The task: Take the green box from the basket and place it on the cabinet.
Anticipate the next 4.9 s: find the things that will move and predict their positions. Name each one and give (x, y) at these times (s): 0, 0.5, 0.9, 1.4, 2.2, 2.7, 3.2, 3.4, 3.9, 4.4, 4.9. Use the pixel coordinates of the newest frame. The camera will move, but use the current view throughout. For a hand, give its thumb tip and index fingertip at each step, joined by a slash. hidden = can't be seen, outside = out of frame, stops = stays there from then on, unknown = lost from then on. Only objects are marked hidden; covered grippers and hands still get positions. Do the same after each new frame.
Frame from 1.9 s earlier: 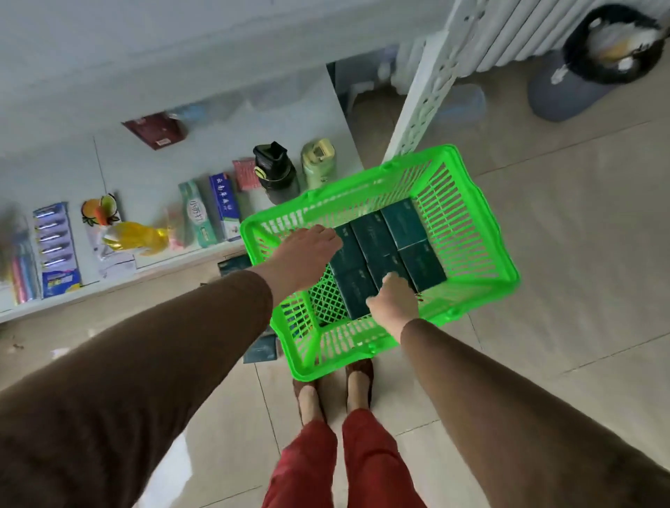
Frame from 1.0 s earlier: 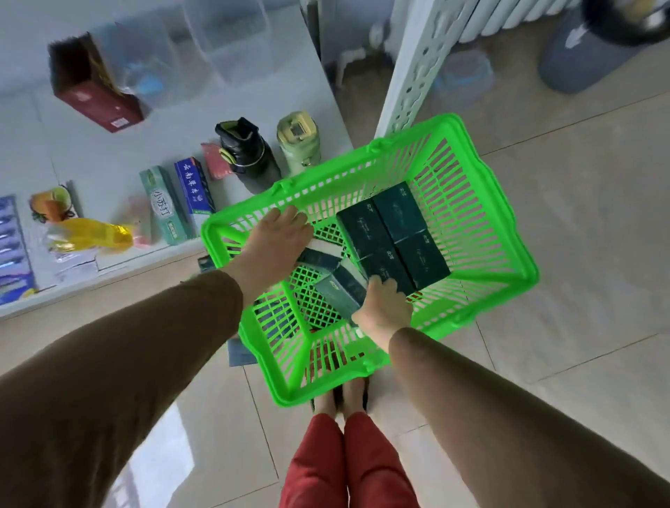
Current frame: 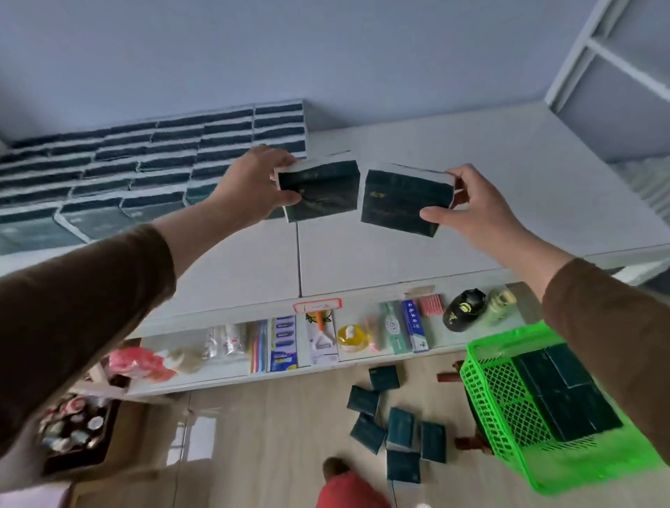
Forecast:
dark green box: (319, 188) (340, 108) (330, 115) (329, 118) (332, 112) stops
dark green box: (407, 199) (401, 126) (381, 118) (376, 117) (375, 109) stops
dark green box: (538, 372) (538, 372) (538, 372) (538, 372) (538, 372) (538, 372) (538, 372) (547, 381) (538, 384) (506, 347) (351, 191)
dark green box: (565, 415) (565, 415) (565, 415) (565, 415) (565, 415) (565, 415) (565, 415) (558, 406) (563, 413) (609, 354) (470, 212)
left hand: (296, 199)/(295, 167) (322, 109)/(322, 90) (314, 115)/(312, 97) (312, 115)/(305, 99) (400, 246)/(398, 223) (551, 397)/(550, 372) (536, 371)/(550, 364) (542, 369)/(553, 363) (525, 375)/(530, 364) (502, 363)/(489, 326) (329, 210)/(324, 169)
right hand: (421, 213)/(438, 185) (406, 129)/(420, 109) (386, 117)/(395, 99) (378, 112)/(393, 102) (507, 274)/(515, 257) (657, 421)/(660, 410) (587, 416)/(591, 408) (575, 412)/(577, 407) (573, 426)/(581, 417) (600, 375)/(608, 334) (475, 228)/(497, 196)

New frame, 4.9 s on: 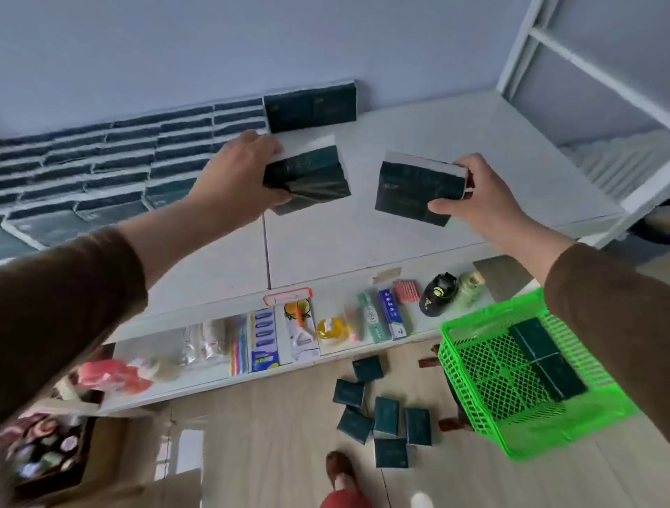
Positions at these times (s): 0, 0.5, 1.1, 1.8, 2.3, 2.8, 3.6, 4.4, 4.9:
dark green box: (307, 176) (303, 118) (294, 119) (292, 114) stops
dark green box: (420, 190) (372, 116) (338, 112) stops
dark green box: (534, 339) (534, 339) (534, 339) (534, 339) (534, 339) (534, 339) (535, 349) (487, 306) (334, 188)
dark green box: (560, 376) (560, 376) (560, 376) (560, 376) (560, 376) (560, 376) (546, 375) (588, 302) (435, 188)
left hand: (287, 196)/(279, 156) (291, 123)/(283, 102) (283, 124)/(273, 99) (303, 161)/(295, 130) (455, 361)/(456, 330) (546, 359)/(548, 340) (531, 340)/(537, 330) (462, 320)/(462, 290) (311, 201)/(310, 170)
right hand: (429, 207)/(447, 174) (380, 127)/(393, 105) (345, 118)/(360, 103) (399, 166)/(411, 149) (593, 365)/(597, 351) (600, 372)/(603, 363) (557, 378)/(564, 368) (598, 320)/(604, 289) (451, 202)/(469, 167)

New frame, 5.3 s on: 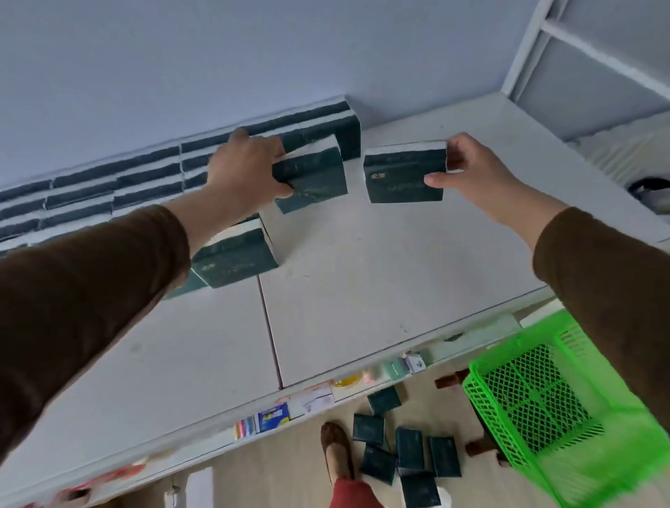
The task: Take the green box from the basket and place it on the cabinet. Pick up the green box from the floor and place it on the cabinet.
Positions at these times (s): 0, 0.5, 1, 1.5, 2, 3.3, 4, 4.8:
dark green box: (310, 175) (288, 165) (292, 170) (283, 162) stops
dark green box: (405, 173) (345, 155) (345, 156) (342, 150) stops
dark green box: (379, 464) (379, 464) (379, 464) (379, 464) (379, 464) (379, 462) (381, 493) (295, 466)
dark green box: (420, 489) (420, 489) (420, 489) (420, 489) (420, 489) (417, 491) (421, 507) (489, 424)
left hand: (294, 190)/(281, 160) (272, 172)/(261, 146) (273, 176)/(260, 151) (280, 214)/(272, 176) outside/(384, 492) (383, 472)/(360, 449) (379, 495)/(364, 485) (279, 498)/(253, 447)
right hand: (426, 181)/(436, 160) (357, 156)/(363, 140) (347, 165)/(369, 144) (379, 204)/(391, 178) (492, 493)/(492, 466) (413, 493)/(434, 484) outside/(429, 503) (518, 442)/(494, 368)

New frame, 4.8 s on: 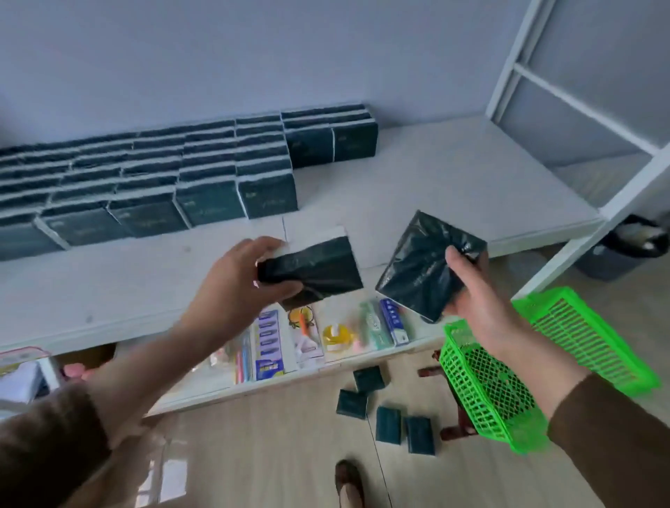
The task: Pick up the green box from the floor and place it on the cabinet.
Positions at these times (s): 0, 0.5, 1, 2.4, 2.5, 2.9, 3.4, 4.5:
dark green box: (310, 269) (315, 150) (312, 153) hidden hidden hidden hidden (311, 148)
dark green box: (430, 265) (388, 158) (362, 149) hidden hidden hidden hidden (359, 142)
dark green box: (388, 425) (388, 425) (388, 425) (388, 425) (388, 425) (388, 425) (390, 446) (345, 227)
dark green box: (420, 435) (420, 435) (420, 435) (420, 435) (420, 435) (420, 435) (417, 438) (420, 229)
left hand: (298, 289)/(287, 254) (302, 160)/(293, 139) (300, 158)/(291, 139) (376, 430)/(375, 403) (379, 444)/(377, 420) (378, 438)/(385, 419) (384, 446)/(393, 417) (319, 243)/(318, 215)
right hand: (440, 252)/(440, 245) (391, 168)/(400, 148) (360, 159)/(382, 143) (432, 429)/(437, 418) (432, 446)/(438, 437) (428, 458)/(443, 462) (406, 448)/(422, 449) (432, 242)/(449, 225)

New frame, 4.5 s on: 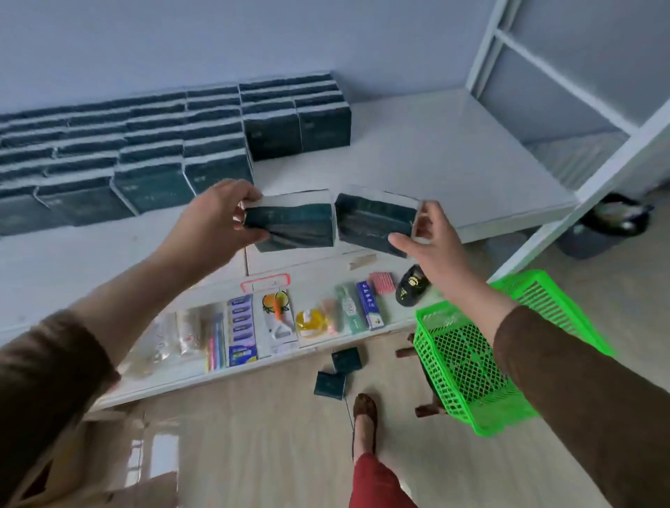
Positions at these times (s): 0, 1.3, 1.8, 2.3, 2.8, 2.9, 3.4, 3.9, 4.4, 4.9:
dark green box: (290, 221) (275, 154) (273, 148) stops
dark green box: (376, 221) (330, 139) stops
dark green box: (330, 384) (330, 384) (330, 384) (330, 384) (330, 384) (331, 386) (331, 402) (324, 390) (285, 263) (282, 165)
dark green box: (347, 360) (347, 360) (347, 360) (347, 360) (347, 360) (347, 360) (350, 375) (382, 379) (385, 254) (358, 161)
left hand: (263, 239)/(261, 207) (266, 154)/(247, 122) (325, 302)/(324, 274) (313, 422)/(314, 404) (323, 399)/(316, 381) (325, 394)/(318, 374) (324, 409)/(320, 395) (310, 408)/(303, 386) (259, 281)/(257, 247) (269, 173)/(257, 148)
right hand: (388, 236)/(408, 216) (345, 158)/(363, 142) (396, 293)/(398, 277) (377, 404)/(383, 400) (360, 376)/(372, 376) (355, 368)/(370, 370) (349, 381)/(355, 380) (388, 398)/(397, 398) (402, 282)/(409, 267) (369, 179)/(375, 168)

